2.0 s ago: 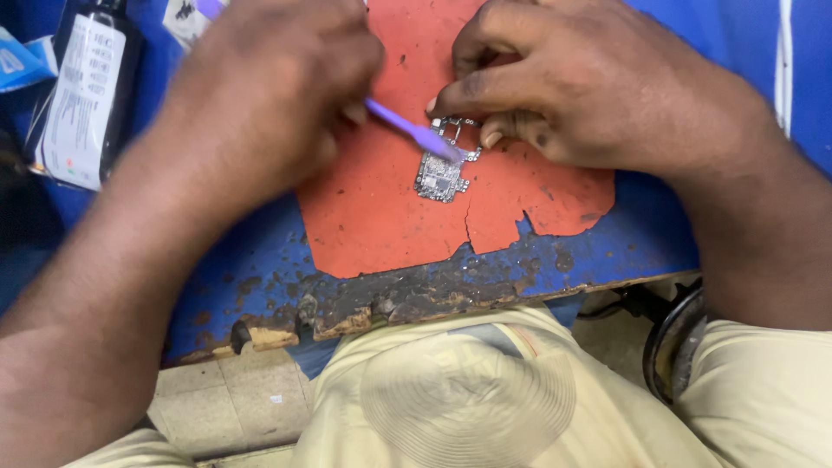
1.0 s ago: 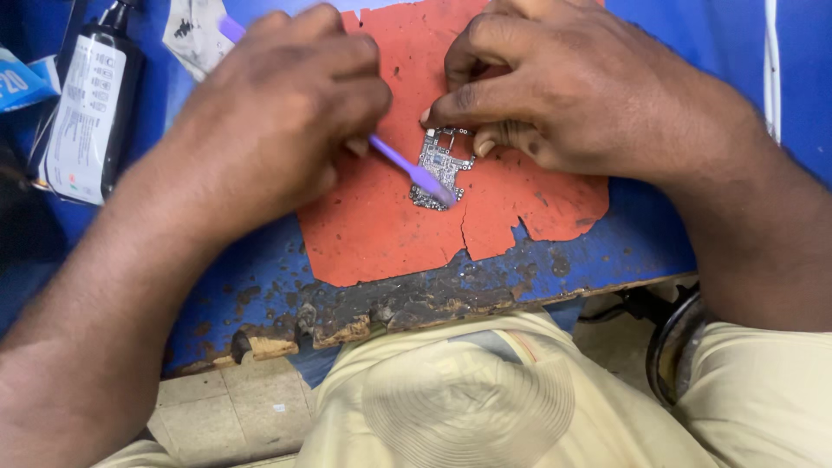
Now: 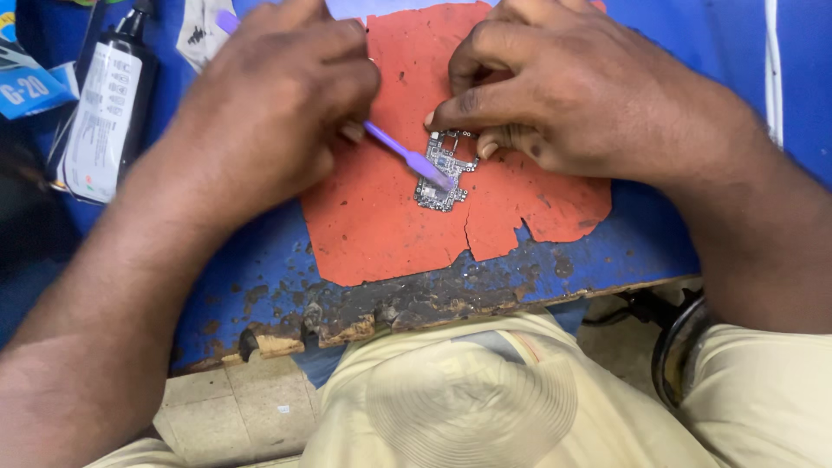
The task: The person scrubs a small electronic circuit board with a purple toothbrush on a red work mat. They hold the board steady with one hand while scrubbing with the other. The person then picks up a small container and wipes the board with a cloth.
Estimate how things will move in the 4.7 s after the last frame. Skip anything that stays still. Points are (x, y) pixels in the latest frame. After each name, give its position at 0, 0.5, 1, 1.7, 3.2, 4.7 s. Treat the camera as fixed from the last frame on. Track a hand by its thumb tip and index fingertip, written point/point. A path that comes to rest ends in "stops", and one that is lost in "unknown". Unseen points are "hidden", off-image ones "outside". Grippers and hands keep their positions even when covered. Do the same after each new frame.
left hand: (347, 127)/(347, 114) (340, 119)/(341, 109) (344, 137)/(348, 127) (358, 136)/(361, 120) (344, 115)/(333, 109) (348, 148)/(353, 130)

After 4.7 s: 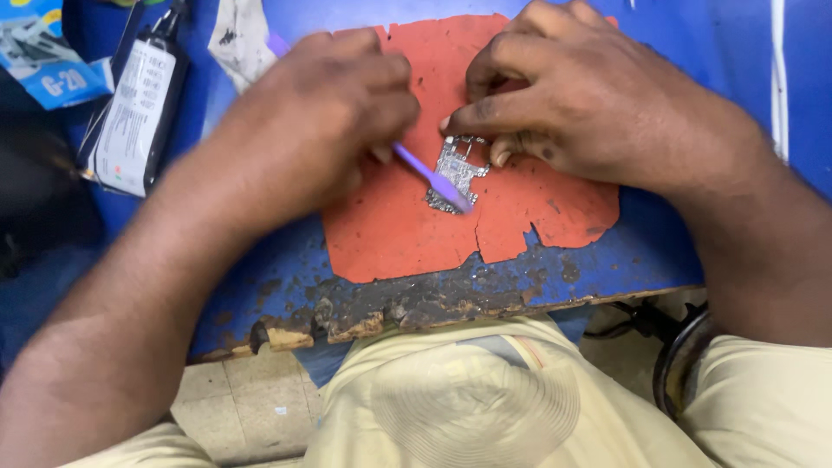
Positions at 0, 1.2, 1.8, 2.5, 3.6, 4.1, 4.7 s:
purple toothbrush: (402, 153) (404, 140) (397, 129) (397, 130) (395, 129) (408, 147) (410, 147)
left hand: (372, 155)/(379, 137) (372, 141)/(377, 130) (370, 127)/(375, 114) (374, 128)/(378, 118) (365, 127)/(367, 114) (367, 144)/(382, 136) (367, 145)/(376, 139)
right hand: (495, 166)/(462, 134) (510, 148)/(457, 143) (522, 157)/(455, 150) (513, 148)/(455, 147) (514, 153)/(453, 148) (516, 150)/(453, 148) (519, 145)/(452, 144)

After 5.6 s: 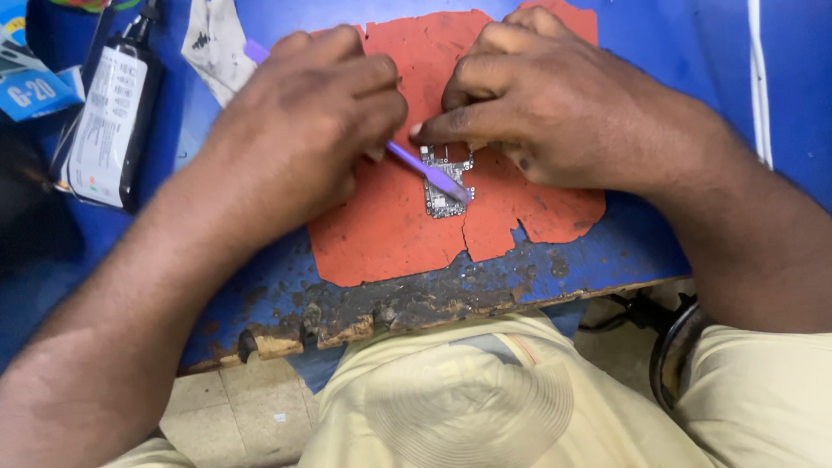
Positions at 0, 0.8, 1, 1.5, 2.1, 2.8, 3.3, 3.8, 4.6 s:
purple toothbrush: (395, 151) (395, 140) (373, 116) (389, 135) (387, 131) (391, 147) (377, 138) (385, 162) (397, 169)
left hand: (359, 146)/(369, 139) (350, 147)/(366, 133) (341, 111)/(335, 105) (360, 133)/(360, 125) (362, 127)/(356, 121) (360, 148)/(355, 135) (355, 132)/(352, 122) (357, 157)/(366, 145) (383, 160)/(383, 151)
right hand: (498, 143)/(430, 134) (484, 135)/(471, 123) (484, 135)/(472, 126) (489, 129)/(475, 127) (498, 130)/(476, 133) (488, 132)/(472, 128) (494, 145)/(439, 133) (495, 139)/(437, 128) (496, 140)/(440, 126)

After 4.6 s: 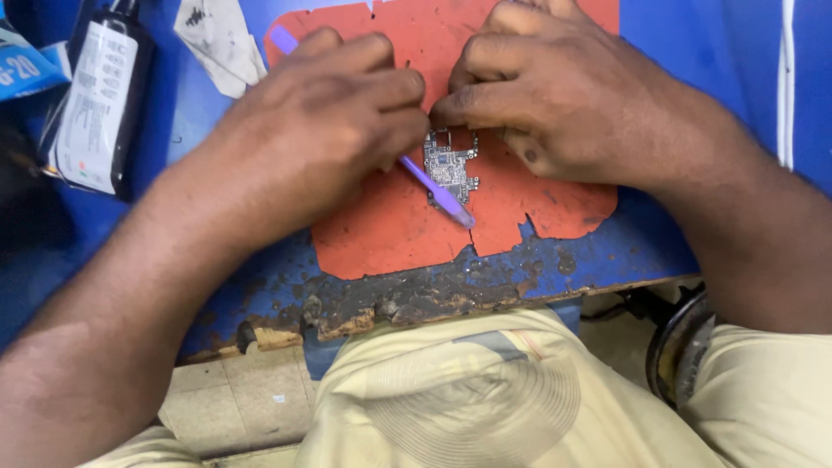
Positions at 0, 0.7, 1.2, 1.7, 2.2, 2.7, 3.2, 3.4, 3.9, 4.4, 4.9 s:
purple toothbrush: (408, 164) (390, 119) (402, 123) (422, 137) (402, 119) (396, 124) (417, 154) (393, 122) (406, 147) (379, 116) (399, 141)
left hand: (393, 154)/(394, 144) (367, 105)/(361, 108) (368, 115)/(368, 106) (399, 131)/(398, 124) (371, 120)/(379, 102) (375, 116)/(365, 106) (386, 148)/(414, 131) (376, 115)/(370, 105) (371, 146)/(373, 132) (353, 105)/(347, 97) (366, 133)/(358, 131)

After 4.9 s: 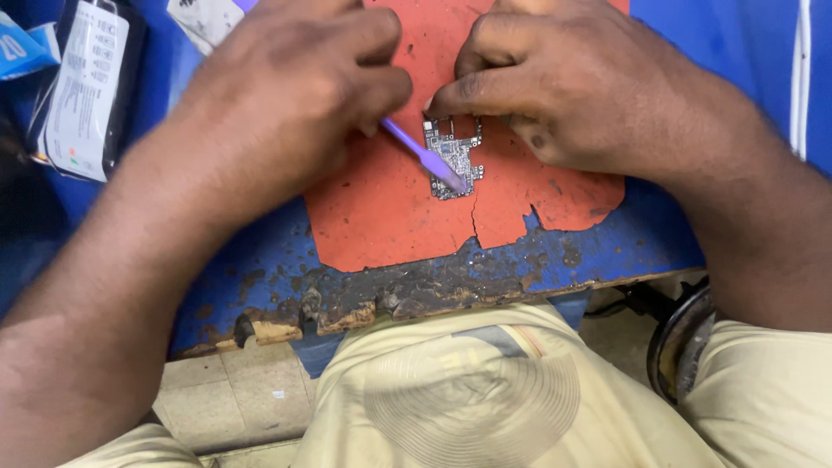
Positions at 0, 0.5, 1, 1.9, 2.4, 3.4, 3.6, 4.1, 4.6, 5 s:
purple toothbrush: (393, 129) (367, 100) (403, 132) (409, 136) (373, 95) (412, 118) (393, 101) (403, 123) (406, 126) (423, 163)
left hand: (358, 121)/(350, 118) (348, 92)/(340, 81) (365, 134)/(362, 124) (372, 132)/(390, 121) (348, 88)/(336, 86) (378, 113)/(377, 109) (361, 101)/(364, 88) (380, 114)/(388, 104) (380, 118)/(369, 113) (415, 152)/(425, 138)

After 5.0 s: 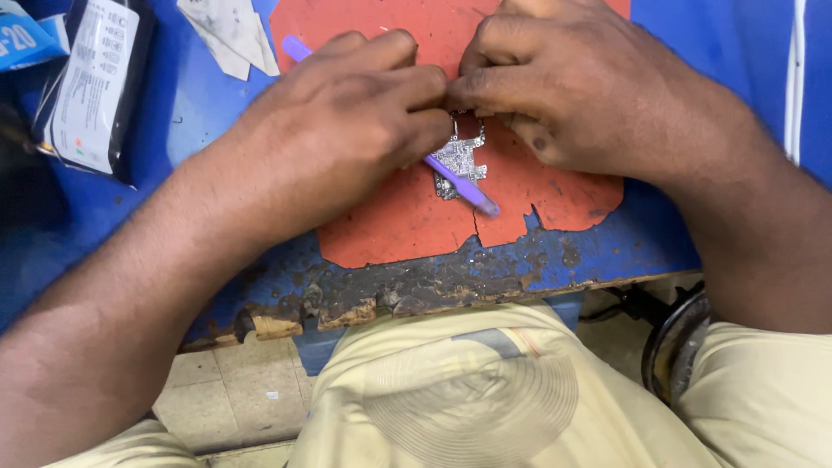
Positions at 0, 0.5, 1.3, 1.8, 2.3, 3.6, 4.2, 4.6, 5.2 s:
purple toothbrush: (432, 162) (475, 131) (545, 30) (507, 96) (508, 75) (505, 47) (476, 97) (521, 56) (520, 51)
small circuit board: (459, 160) (452, 162) (452, 162) (452, 162) (452, 162) (452, 162) (454, 161) (465, 132) (459, 144)
left hand: (424, 151)/(434, 138) (468, 151)/(436, 68) (301, 41)/(330, 15) (366, 91)/(390, 62) (373, 106)/(396, 75) (374, 97)/(394, 82) (369, 102)/(389, 82) (386, 101)/(401, 76) (434, 194)/(443, 82)
right hand: (505, 121)/(456, 101) (505, 108)/(490, 77) (615, 29)/(542, 18) (519, 104)/(512, 80) (525, 84)/(527, 71) (510, 78)/(507, 58) (508, 81)/(505, 72) (556, 52)/(537, 36) (545, 45)/(537, 22)

